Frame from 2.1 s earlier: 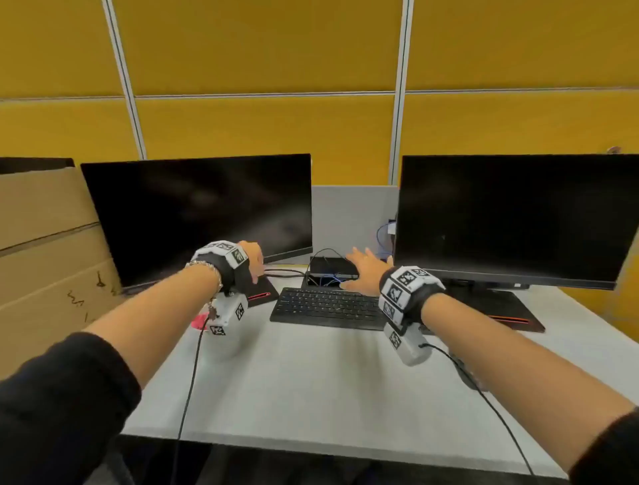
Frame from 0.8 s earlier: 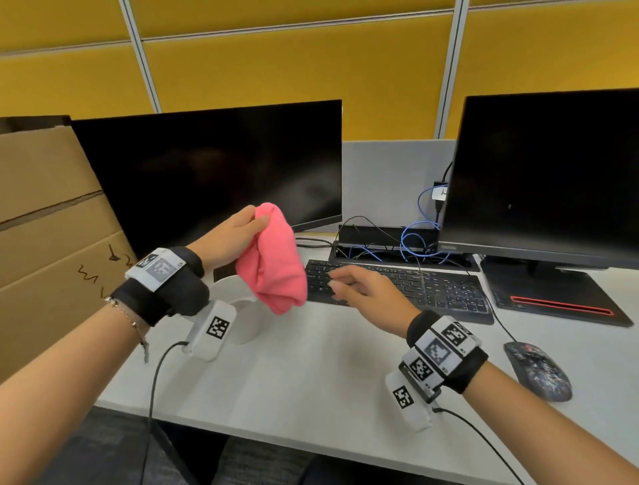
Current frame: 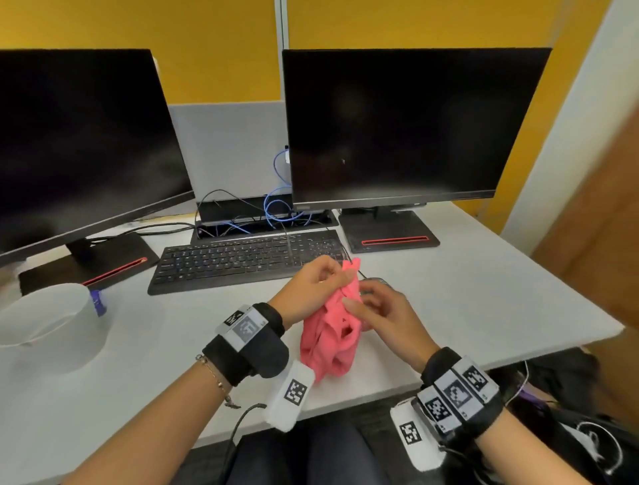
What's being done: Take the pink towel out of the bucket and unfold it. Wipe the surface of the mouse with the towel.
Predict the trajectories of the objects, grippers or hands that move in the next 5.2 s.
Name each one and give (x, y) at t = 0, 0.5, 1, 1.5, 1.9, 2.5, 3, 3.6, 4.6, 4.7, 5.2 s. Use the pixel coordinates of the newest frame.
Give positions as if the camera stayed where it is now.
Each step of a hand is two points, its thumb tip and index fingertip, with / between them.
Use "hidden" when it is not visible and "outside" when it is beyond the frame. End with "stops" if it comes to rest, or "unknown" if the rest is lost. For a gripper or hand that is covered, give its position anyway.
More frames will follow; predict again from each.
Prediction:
pink towel: (332, 328) (342, 302) (314, 288) (299, 295) (317, 307) (314, 286) (374, 308) (508, 282) (421, 288) (421, 288) (386, 287)
black patterned wired mouse: (376, 288) (376, 288) (376, 288) (376, 288) (376, 288) (376, 288) (376, 288) (376, 288) (376, 292) (373, 291) (334, 291)
left hand: (355, 271)/(344, 279) (329, 252)/(324, 253) (289, 256)/(282, 261) (235, 277)/(231, 288) (297, 321)/(279, 307) (265, 229)/(244, 214) (321, 281)/(320, 282) (383, 287)/(372, 272) (402, 266)/(381, 286) (380, 257)/(379, 279) (315, 266)/(337, 276)
right hand: (346, 303)/(346, 288) (332, 286)/(339, 284) (355, 279)/(357, 285) (375, 275)/(377, 284) (358, 250)/(356, 258) (350, 263)/(364, 277) (402, 240)/(388, 256) (589, 189)/(539, 199) (418, 277)/(403, 279) (413, 276)/(399, 277) (378, 272)/(362, 280)

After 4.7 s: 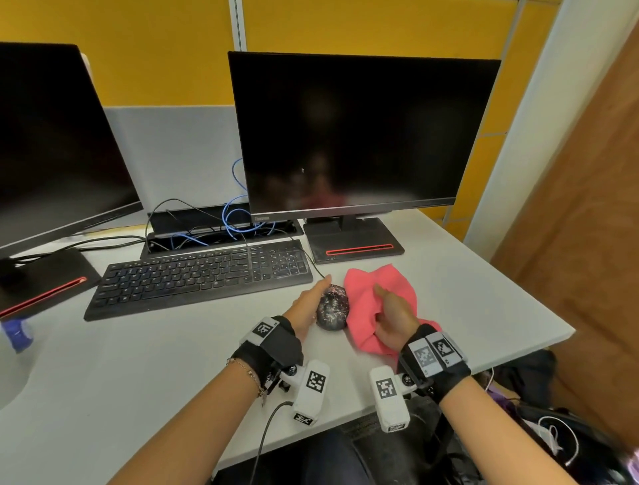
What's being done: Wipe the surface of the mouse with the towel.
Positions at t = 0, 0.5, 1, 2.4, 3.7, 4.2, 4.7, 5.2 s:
pink towel: (377, 305) (344, 308) (355, 301) (329, 291) stops
black patterned wired mouse: (332, 307) (289, 308) (277, 306) (274, 300) (277, 304) (278, 307) (282, 312) (276, 319)
left hand: (339, 271)/(341, 293) (273, 282)/(298, 291) (262, 288)/(295, 293) (262, 283)/(296, 288) (267, 283)/(297, 292) (265, 284)/(297, 294) (269, 285)/(294, 298) (263, 293)/(285, 306)
right hand: (374, 288)/(360, 290) (338, 286)/(323, 294) (327, 286)/(326, 293) (289, 286)/(287, 275) (289, 289)/(287, 280) (293, 290)/(283, 286) (290, 295)/(282, 290) (290, 302)/(286, 282)

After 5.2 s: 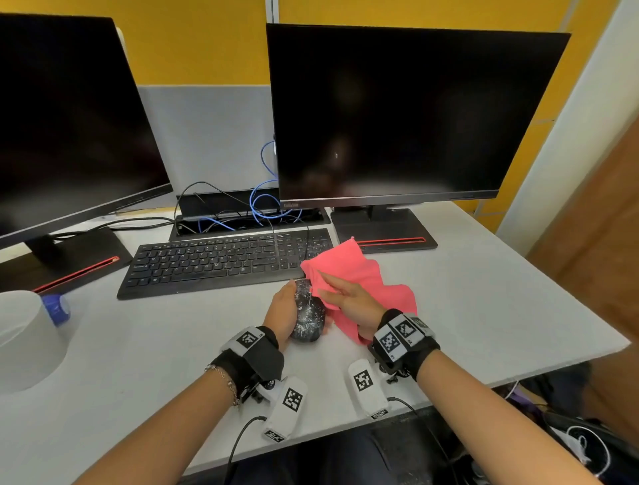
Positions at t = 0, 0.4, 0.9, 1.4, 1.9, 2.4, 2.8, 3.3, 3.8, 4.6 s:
right hand: (318, 293)/(314, 272) (322, 295)/(316, 288) (315, 295)/(310, 291) (317, 297)/(322, 295) (318, 293)/(310, 297) (316, 293)/(314, 298) (321, 291)/(317, 298) (312, 293)/(317, 299) (313, 292)/(312, 298) (318, 300)/(317, 302)

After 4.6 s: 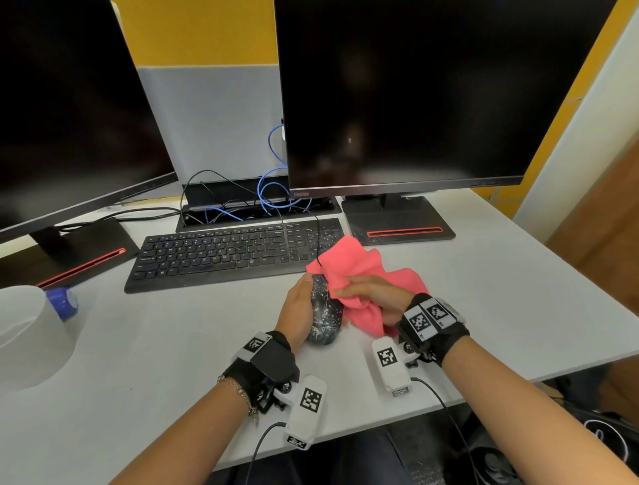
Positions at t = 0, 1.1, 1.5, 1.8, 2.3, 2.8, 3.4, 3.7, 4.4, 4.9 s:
right hand: (330, 294)/(329, 296) (335, 270)/(323, 287) (322, 283)/(322, 288) (328, 285)/(326, 297) (330, 282)/(325, 293) (327, 279)/(325, 296) (330, 288)/(325, 298) (332, 290)/(327, 299) stops

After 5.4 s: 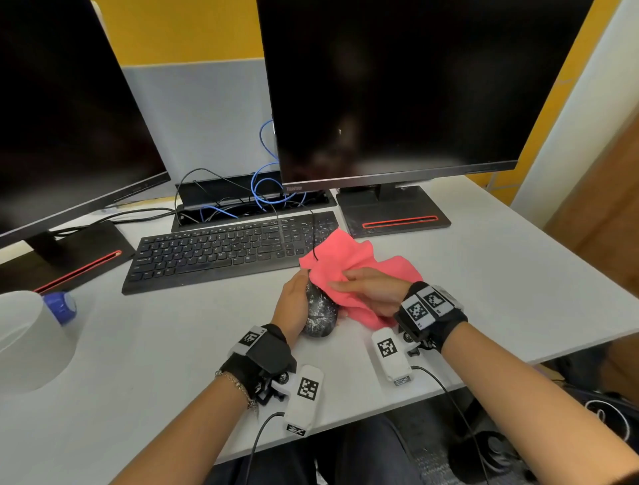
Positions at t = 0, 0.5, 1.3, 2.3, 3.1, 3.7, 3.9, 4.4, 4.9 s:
pink towel: (354, 275) (356, 275) (357, 273) (356, 273) (355, 271) (359, 274) (365, 279) (365, 283) (343, 291)
black patterned wired mouse: (321, 305) (321, 305) (322, 302) (323, 304) (322, 302) (320, 299) (314, 296) (315, 289) (301, 279)
left hand: (305, 267)/(327, 279) (307, 268)/(327, 278) (308, 273)/(325, 278) (308, 272)/(324, 280) (307, 269)/(326, 278) (304, 268)/(322, 280) (299, 269)/(326, 283) (297, 259)/(323, 266) (278, 246)/(309, 252)
right hand: (328, 286)/(323, 292) (328, 286)/(324, 295) (333, 276)/(324, 283) (329, 276)/(320, 283) (324, 273)/(325, 290) (349, 259)/(346, 277) (349, 268)/(343, 291) (323, 275)/(341, 287) (309, 277)/(308, 272)

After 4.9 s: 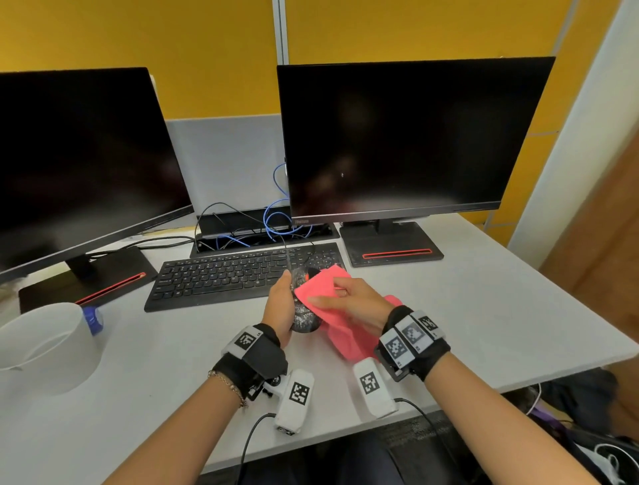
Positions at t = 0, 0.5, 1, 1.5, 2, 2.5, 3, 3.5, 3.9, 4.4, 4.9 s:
right hand: (311, 298)/(311, 295) (322, 284)/(324, 295) (328, 282)/(314, 291) (335, 285)/(324, 284) (338, 261)/(317, 277) (318, 274)/(300, 267) (338, 266)/(337, 264) (318, 266)/(322, 275) (329, 268)/(328, 274) (344, 261)/(338, 263) (318, 268)/(309, 261)

